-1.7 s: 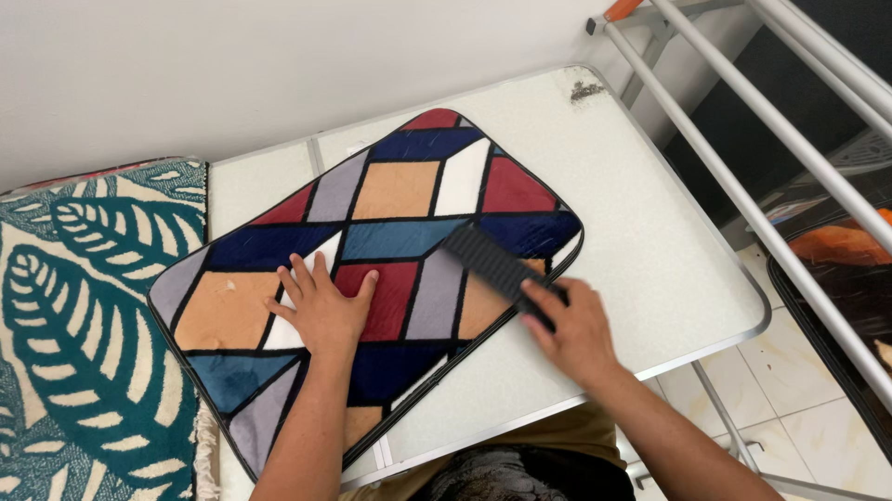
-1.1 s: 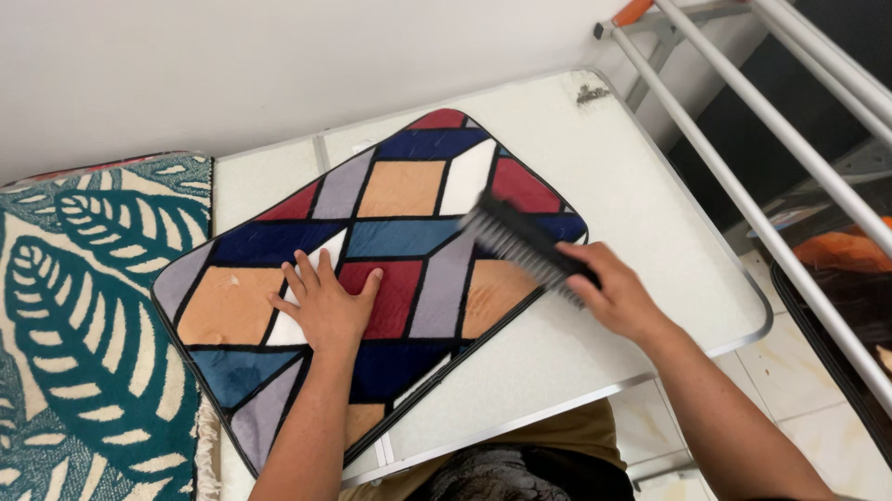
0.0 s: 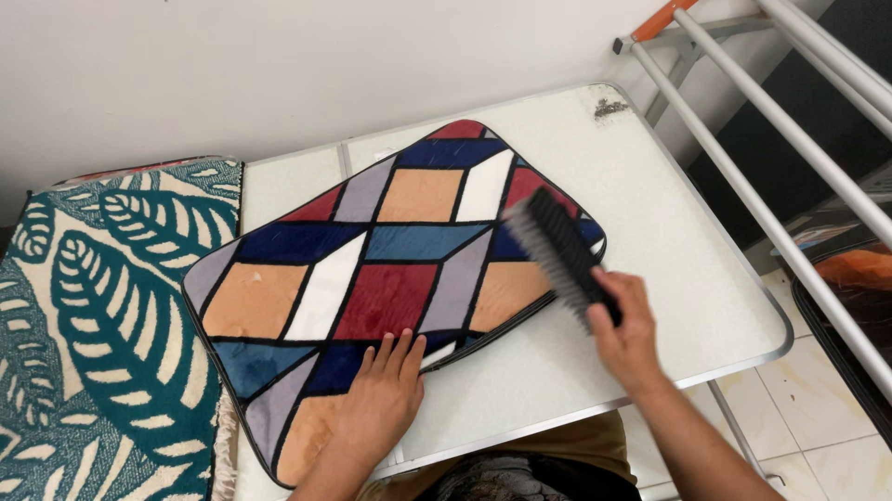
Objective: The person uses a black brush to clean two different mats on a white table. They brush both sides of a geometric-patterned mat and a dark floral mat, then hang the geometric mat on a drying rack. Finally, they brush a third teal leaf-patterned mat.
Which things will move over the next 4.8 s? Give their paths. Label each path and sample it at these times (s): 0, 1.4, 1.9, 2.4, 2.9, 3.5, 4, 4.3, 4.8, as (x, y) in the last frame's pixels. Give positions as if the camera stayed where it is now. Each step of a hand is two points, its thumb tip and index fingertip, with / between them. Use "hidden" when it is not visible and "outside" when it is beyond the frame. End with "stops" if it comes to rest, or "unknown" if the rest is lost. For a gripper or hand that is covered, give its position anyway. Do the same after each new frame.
black hand brush: (560, 257) (717, 245) (541, 275) (454, 337) (548, 206) (423, 216) (497, 217) (533, 204) (571, 214)
geometric-patterned mat with dark floral backing: (390, 283) (391, 297) (340, 276) (425, 330) (429, 335) (430, 335) (432, 333) (429, 331) (424, 324)
left hand: (419, 377)/(416, 338) (215, 283)/(255, 254) (279, 176)/(268, 161) (329, 254)/(326, 239) (328, 264)/(329, 243) stops
right hand: (591, 302)/(595, 271) (703, 320)/(724, 280) (571, 311)/(580, 281) (494, 371)/(480, 320) (567, 222)/(571, 195) (451, 237)/(456, 206) (529, 227)/(527, 198) (559, 214)/(553, 192) (592, 227)/(592, 206)

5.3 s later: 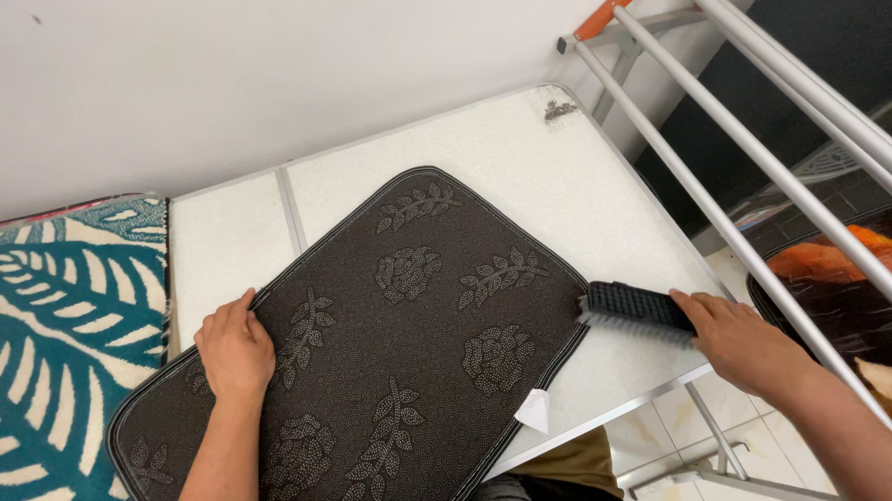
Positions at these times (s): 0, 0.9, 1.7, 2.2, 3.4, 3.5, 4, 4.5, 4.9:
black hand brush: (644, 312) (525, 149) (218, 242) (515, 116) (599, 222) (571, 182) (529, 184) (430, 149) (410, 219)
geometric-patterned mat with dark floral backing: (369, 362) (370, 356) (384, 390) (377, 390) (375, 367) (379, 363) (378, 364) (380, 372) (378, 378)
left hand: (251, 313)/(251, 292) (248, 314)/(249, 293) (275, 324)/(286, 307) (280, 318)/(286, 297) (279, 307)/(286, 290) stops
right hand: (691, 340)/(673, 290) (563, 168)/(543, 134) (238, 270)/(232, 240) (515, 134)/(523, 114) (646, 231)/(620, 209) (616, 187)/(592, 167) (565, 182)/(541, 160) (458, 167)/(456, 139) (448, 254)/(438, 217)

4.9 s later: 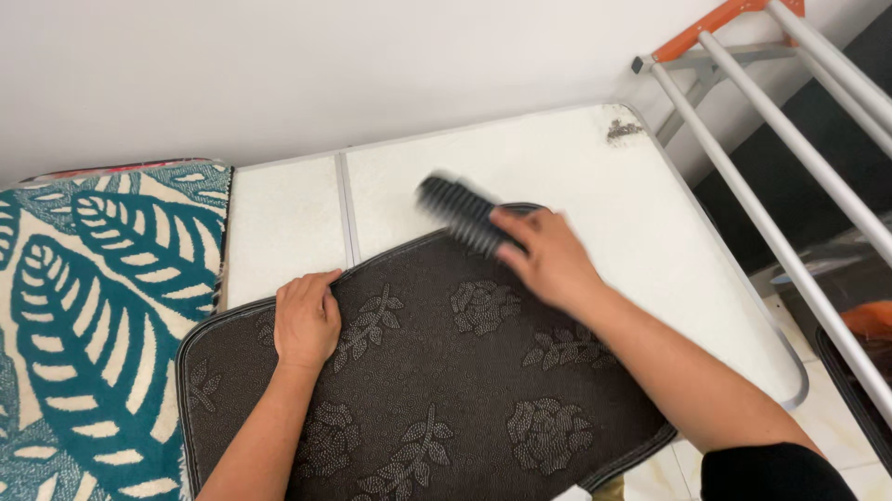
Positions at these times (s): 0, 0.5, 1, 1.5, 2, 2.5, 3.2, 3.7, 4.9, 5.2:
black hand brush: (471, 217) (460, 339) (535, 315) (582, 278) (597, 298) (614, 295) (606, 279) (373, 407) (362, 368) (499, 224)
geometric-patterned mat with dark floral backing: (425, 373) (418, 397) (398, 393) (389, 376) (306, 328) (305, 316) (397, 326) (409, 303) (429, 345) (438, 349)
left hand: (330, 291)/(337, 272) (328, 293)/(334, 275) (334, 296)/(314, 286) (309, 298)/(285, 300) (106, 300)/(103, 304) (271, 397)/(265, 379) outside/(459, 440) (307, 406)/(285, 367) (346, 425)/(280, 390) (351, 422)/(292, 385)
right hand: (504, 257)/(500, 219) (509, 356)/(495, 318) (569, 347)/(560, 309) (610, 310)/(610, 273) (619, 340)/(629, 297) (627, 333)/(635, 300) (629, 306)/(641, 284) (428, 459)/(409, 419) (412, 392)/(393, 359) (496, 253)/(499, 222)

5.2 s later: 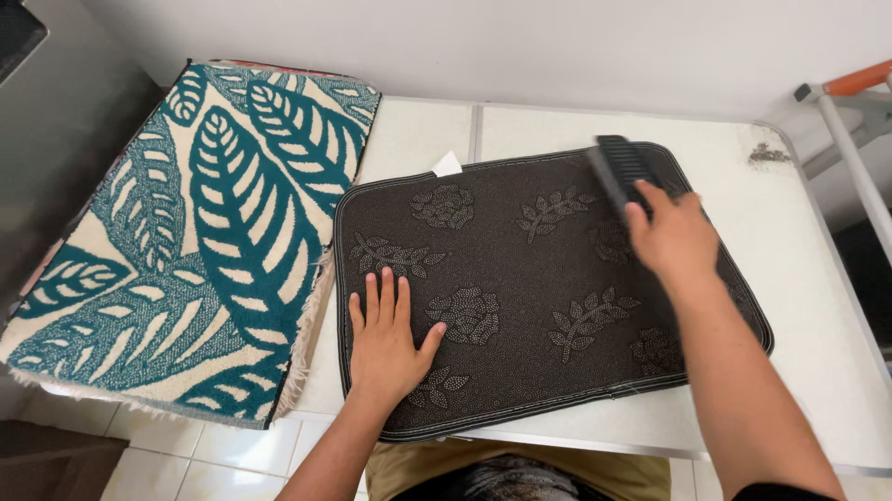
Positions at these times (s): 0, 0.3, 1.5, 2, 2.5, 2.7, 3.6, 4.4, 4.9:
black hand brush: (626, 181) (392, 226) (557, 259) (565, 288) (657, 238) (724, 193) (707, 174) (731, 253) (727, 272)
right hand: (615, 207)/(624, 180) (419, 255)/(412, 223) (607, 273)/(595, 245) (620, 306)/(605, 273) (684, 264)/(685, 238) (734, 215)/(745, 191) (717, 196)/(731, 174) (748, 286)/(760, 255) (745, 317)/(757, 280)

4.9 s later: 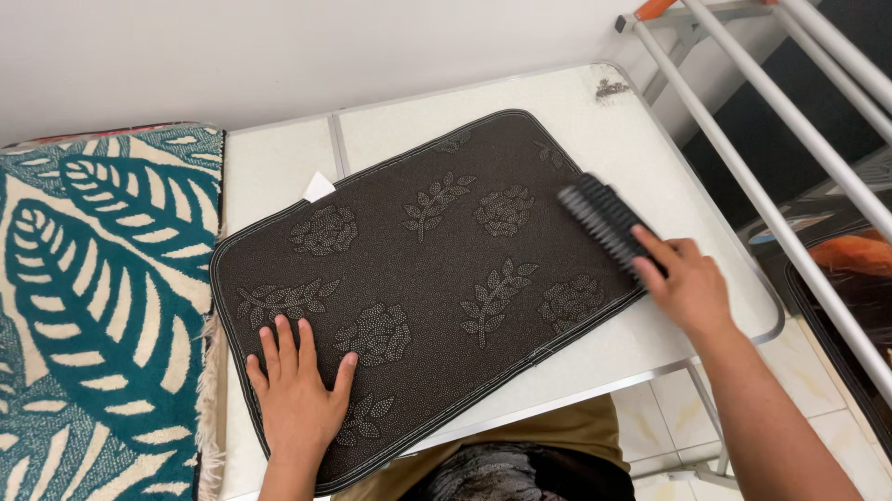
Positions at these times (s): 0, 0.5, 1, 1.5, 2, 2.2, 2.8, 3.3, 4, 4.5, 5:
black hand brush: (610, 230) (531, 249) (421, 257) (277, 289) (439, 246) (520, 202) (639, 177) (645, 167) (639, 190) (642, 189) (480, 248)
geometric-patterned mat with dark floral backing: (429, 285) (434, 285) (424, 278) (421, 277) (419, 272) (417, 275) (420, 279) (393, 280) (337, 269) (430, 319) (438, 319)
left hand: (351, 356)/(298, 324) (355, 355)/(303, 322) (399, 402)/(388, 377) (414, 428)/(392, 382) (418, 422)/(393, 379) (415, 414)/(391, 372) (408, 430)/(404, 368) (254, 368)/(262, 337) (175, 178)/(169, 166) (351, 279)/(314, 242) (361, 305)/(322, 272)
right hand: (635, 265)/(635, 230) (567, 279)/(559, 246) (458, 263)/(443, 236) (322, 300)/(299, 275) (472, 249)/(460, 219) (539, 231)/(536, 200) (656, 213)/(668, 188) (650, 223)/(674, 193) (652, 223)/(671, 199) (654, 222)/(670, 198) (527, 290)/(518, 255)

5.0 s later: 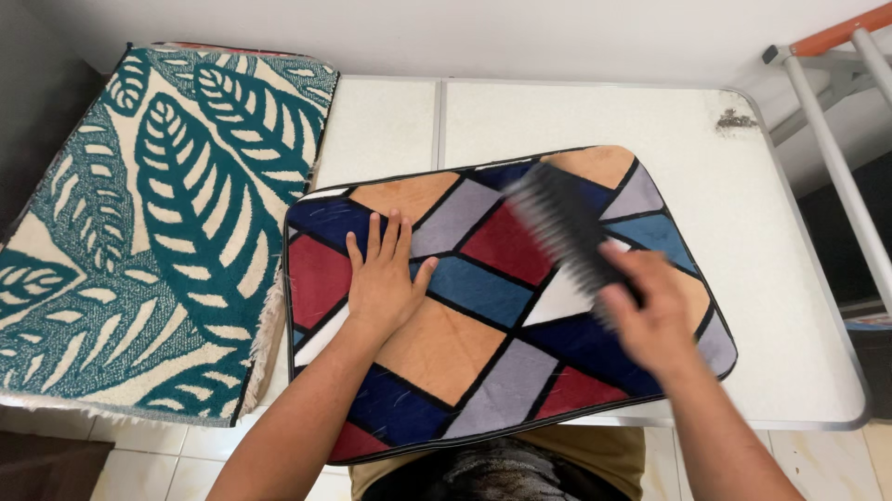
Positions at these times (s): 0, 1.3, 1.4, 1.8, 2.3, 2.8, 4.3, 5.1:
black hand brush: (571, 237) (536, 176) (587, 156) (499, 186) (540, 177) (389, 164) (449, 385) (713, 215)
geometric-patterned mat with dark floral backing: (502, 295) (503, 295) (502, 295) (504, 293) (500, 289) (501, 289) (467, 256) (471, 258)
left hand: (432, 261)/(403, 219) (429, 261)/(408, 218) (429, 260)/(407, 218) (426, 259)/(407, 218) (423, 255)/(402, 215) (423, 256)/(400, 213) (408, 229)/(383, 191) (412, 231)/(388, 192)
right hand: (608, 292)/(611, 254) (554, 206)/(559, 174) (579, 182)/(592, 155) (516, 195)/(518, 174) (564, 189)/(566, 171) (404, 178)/(410, 156) (500, 436)/(480, 380) (729, 237)/(732, 216)

